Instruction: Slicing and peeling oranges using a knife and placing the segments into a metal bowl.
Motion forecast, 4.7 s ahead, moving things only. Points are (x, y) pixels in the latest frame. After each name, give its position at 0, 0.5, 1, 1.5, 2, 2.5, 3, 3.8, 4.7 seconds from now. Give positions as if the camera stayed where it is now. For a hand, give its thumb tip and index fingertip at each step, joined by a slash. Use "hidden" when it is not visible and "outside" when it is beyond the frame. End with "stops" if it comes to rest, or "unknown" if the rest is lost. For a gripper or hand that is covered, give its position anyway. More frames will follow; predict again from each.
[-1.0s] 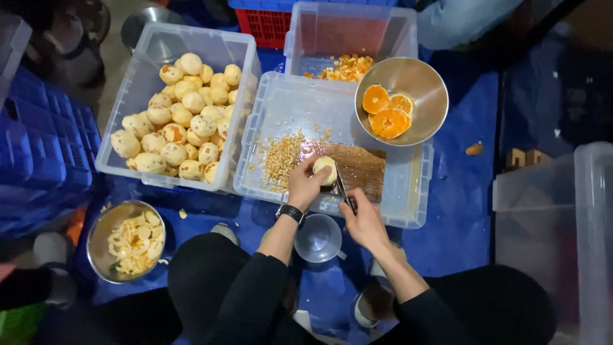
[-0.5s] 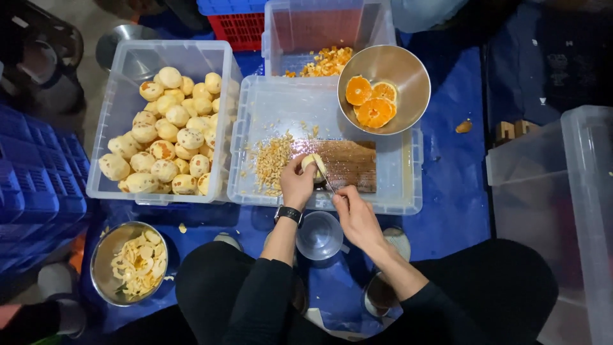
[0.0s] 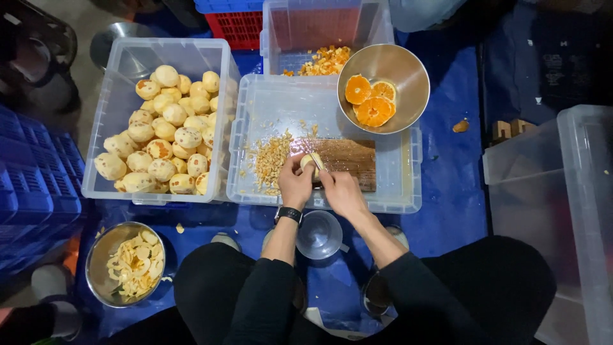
small kitchen knife: (319, 168) (322, 166) (322, 171) (333, 187) (325, 185) (319, 176) (320, 175) (320, 174) (326, 187)
right hand: (321, 172)/(323, 188) (322, 171)/(324, 192) (324, 181)/(329, 201) (339, 192)/(340, 219) (333, 195)/(331, 223) (323, 189)/(324, 210) (323, 188)/(325, 205) (322, 190)/(328, 206) (332, 199)/(332, 227)

